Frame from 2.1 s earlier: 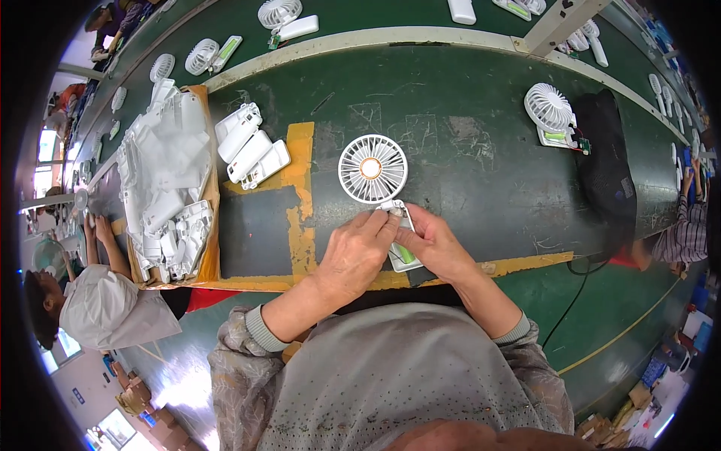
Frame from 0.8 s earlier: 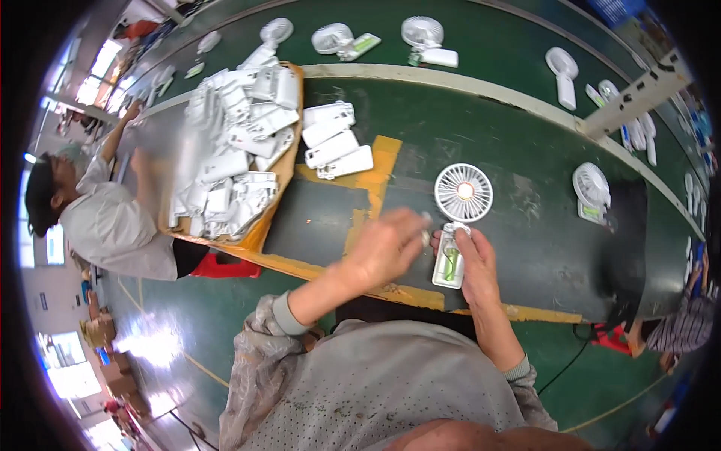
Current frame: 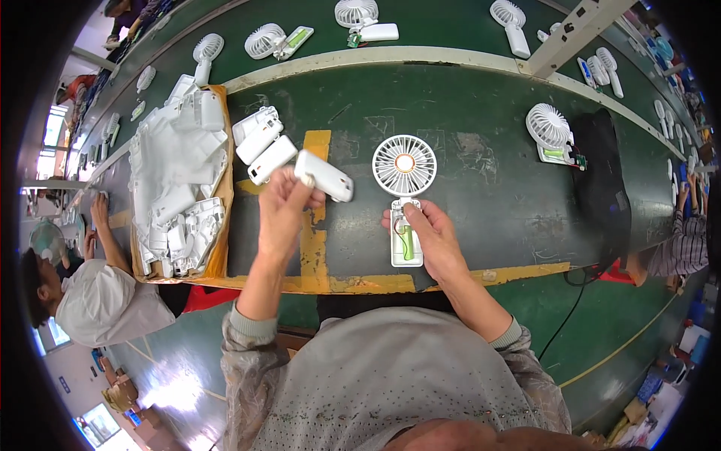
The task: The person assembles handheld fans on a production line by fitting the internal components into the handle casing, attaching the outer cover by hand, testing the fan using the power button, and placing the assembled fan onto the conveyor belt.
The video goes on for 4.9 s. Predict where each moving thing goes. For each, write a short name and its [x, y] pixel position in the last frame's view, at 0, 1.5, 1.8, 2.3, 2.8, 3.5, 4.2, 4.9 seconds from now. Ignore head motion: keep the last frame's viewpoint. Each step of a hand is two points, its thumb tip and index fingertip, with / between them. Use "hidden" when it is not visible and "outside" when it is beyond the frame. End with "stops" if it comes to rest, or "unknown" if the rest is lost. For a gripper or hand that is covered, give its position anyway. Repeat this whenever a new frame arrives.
white handheld fan: [404, 192] [438, 193] [430, 192] [408, 198] [399, 201] [417, 209] [337, 53] outside
white handle cover: [324, 176] [407, 237] [407, 237] [402, 240] [398, 242] [399, 254] [317, 82] [440, 14]
round white fan head: [265, 41] [265, 41] [265, 41] [265, 41] [265, 41] [265, 41] [265, 41] [397, 21]
left hand: [308, 178]/[308, 177] [394, 266]/[369, 223] [395, 269]/[369, 223] [399, 273]/[373, 227] [404, 274]/[376, 226] [409, 268]/[400, 253] [333, 111]/[323, 104] [406, 22]/[376, 24]
right hand: [408, 205]/[397, 206] [408, 237]/[388, 207] [405, 246]/[388, 207] [398, 230]/[393, 207] [397, 230]/[393, 209] [416, 238]/[404, 211] [421, 195]/[414, 180] [416, 196]/[409, 187]

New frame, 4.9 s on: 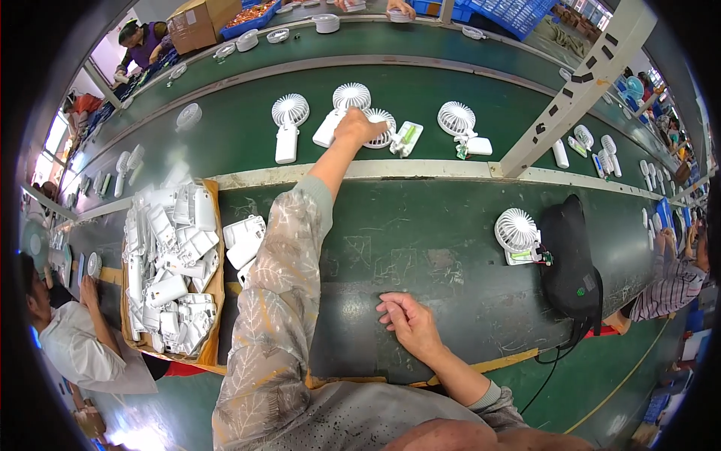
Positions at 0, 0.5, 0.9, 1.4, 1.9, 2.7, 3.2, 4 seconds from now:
round white fan head: [379, 129] [435, 163] [352, 335] [337, 341] [322, 355] [358, 355] [375, 319] [370, 318]
white handle casing with green battery: [407, 138] [412, 210] [414, 263] [386, 270] [417, 321] [395, 362] [396, 348] [388, 351]
left hand: [387, 127]/[359, 126] [414, 178]/[411, 143] [316, 315]/[331, 293] [320, 331]/[314, 280] [315, 325]/[302, 286] [354, 310]/[345, 278] [350, 336]/[354, 319] [366, 336]/[376, 325]
right hand: [390, 306]/[384, 297] [389, 302]/[383, 295] [434, 281]/[429, 264] [394, 289]/[394, 263] [406, 306]/[400, 313] [380, 352]/[372, 347] [388, 329]/[379, 332] [380, 329]/[374, 334]

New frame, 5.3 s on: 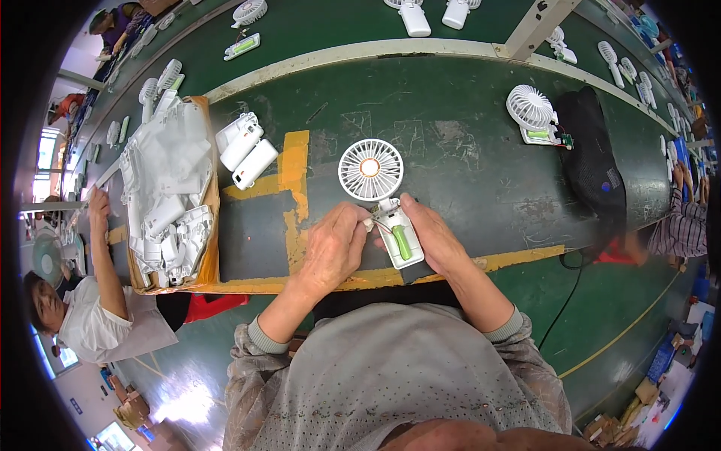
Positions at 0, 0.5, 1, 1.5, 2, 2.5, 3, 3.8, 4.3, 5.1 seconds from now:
round white fan head: [371, 169] [370, 169] [369, 171] [368, 172] [366, 175] [368, 173] [368, 173] [366, 172] [380, 166] [386, 166]
left hand: [362, 224]/[363, 219] [364, 222]/[365, 221] [367, 227]/[367, 222] [368, 235]/[383, 215] [374, 244]/[384, 217] [376, 237]/[381, 222] [381, 227]/[384, 224] [372, 228]/[386, 212] [373, 251]/[386, 233] [262, 179]/[251, 162]
right hand: [405, 196]/[381, 212] [401, 200]/[382, 210] [398, 206]/[382, 216] [395, 216]/[381, 218] [390, 235]/[378, 220] [390, 229]/[379, 216] [390, 233]/[380, 219] [395, 223]/[381, 217] [396, 210]/[383, 214] [400, 212]/[385, 213]

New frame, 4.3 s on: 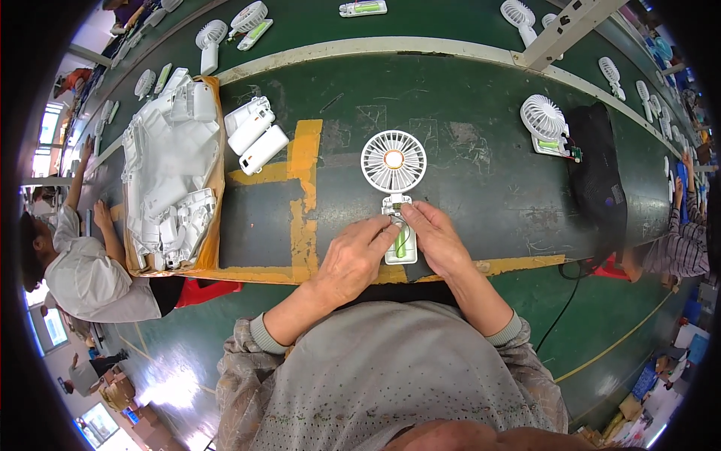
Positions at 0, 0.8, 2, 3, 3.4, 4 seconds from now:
white handle cover: [264, 149] [270, 147] [341, 187] [382, 228] stops
left hand: [379, 247]/[394, 229] [269, 165]/[260, 147] [328, 221]/[317, 192] [382, 260]/[358, 210] [382, 260]/[358, 212] [386, 264]/[361, 216]
right hand: [405, 207]/[391, 210] [409, 209]/[394, 209] [392, 215]/[389, 205] [393, 229]/[380, 199] [392, 233]/[379, 200] [388, 234]/[379, 202]

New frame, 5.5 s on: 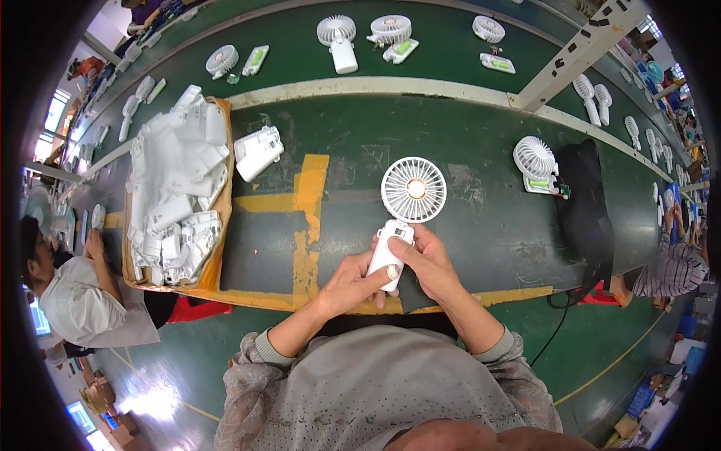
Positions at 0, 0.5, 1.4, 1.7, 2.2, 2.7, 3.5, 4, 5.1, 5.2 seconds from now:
round white fan head: [413, 189] [372, 102] [417, 36] stops
white handle cover: [390, 254] [331, 141] [425, 62] stops
round white fan head: [222, 61] [222, 61] [222, 61] [289, 68] [367, 162] [369, 167] [370, 164] [370, 162] [335, 9] [340, 6]
white handle casing with green battery: [256, 60] [256, 60] [283, 53] [323, 91] [390, 232] [395, 251] [397, 200] [374, 156] [335, 1] outside
round white fan head: [390, 28] [390, 28] [390, 28] [390, 28] [390, 28] [390, 28] [390, 28] [390, 28] [490, 31] [493, 35]
white handle casing with green battery: [400, 50] [400, 50] [400, 50] [400, 50] [400, 50] [400, 50] [400, 50] [400, 50] [495, 66] [498, 69]
left hand: [392, 271]/[392, 273] [330, 151]/[327, 146] [292, 70]/[276, 71] [329, 127]/[316, 106] [375, 259]/[372, 221] [359, 185]/[345, 146] [387, 216]/[385, 187] [373, 179]/[350, 126] [339, 18]/outside [343, 13]/outside
right hand: [393, 242]/[386, 226] [383, 186]/[379, 172] [383, 194]/[377, 184] [398, 187]/[392, 176] [409, 221]/[404, 199] [408, 246]/[412, 223] [456, 190]/[429, 194] [455, 171]/[453, 166] [496, 60]/[505, 67] [505, 58]/[508, 67]

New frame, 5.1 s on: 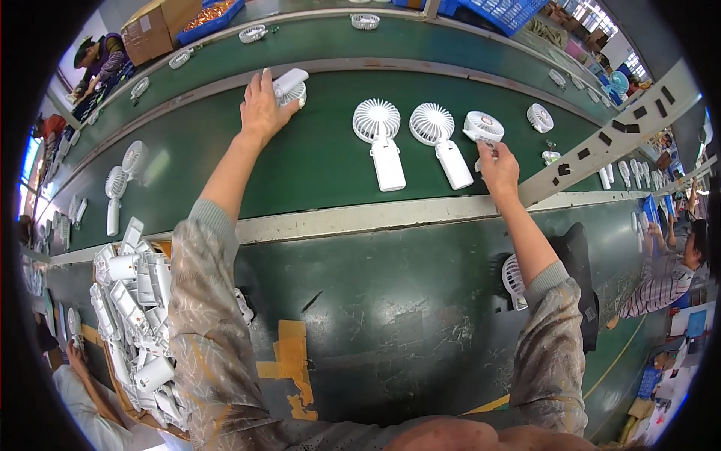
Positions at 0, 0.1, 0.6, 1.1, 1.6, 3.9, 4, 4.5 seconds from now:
round white fan head: [288, 92] [293, 93] [315, 101] stops
white handle casing with green battery: [288, 81] [293, 81] [311, 89] stops
round white fan head: [483, 127] [488, 140] [360, 328] [341, 344] stops
white handle casing with green battery: [482, 162] [487, 171] [398, 346] [407, 371] [407, 371] [407, 371] [407, 371] [407, 357]
left hand: [294, 105]/[267, 71] [298, 105]/[273, 73] [361, 338]/[356, 309] [338, 362]/[320, 340] [289, 352]/[287, 336] [314, 386]/[294, 365] [328, 343]/[291, 316] [345, 348]/[316, 305]
right hand: [480, 147]/[489, 150] [493, 149]/[494, 156] [355, 379]/[357, 360] [409, 422]/[397, 408] [436, 386]/[424, 388] [431, 420]/[421, 411] [427, 391]/[414, 380] [418, 366]/[422, 347]

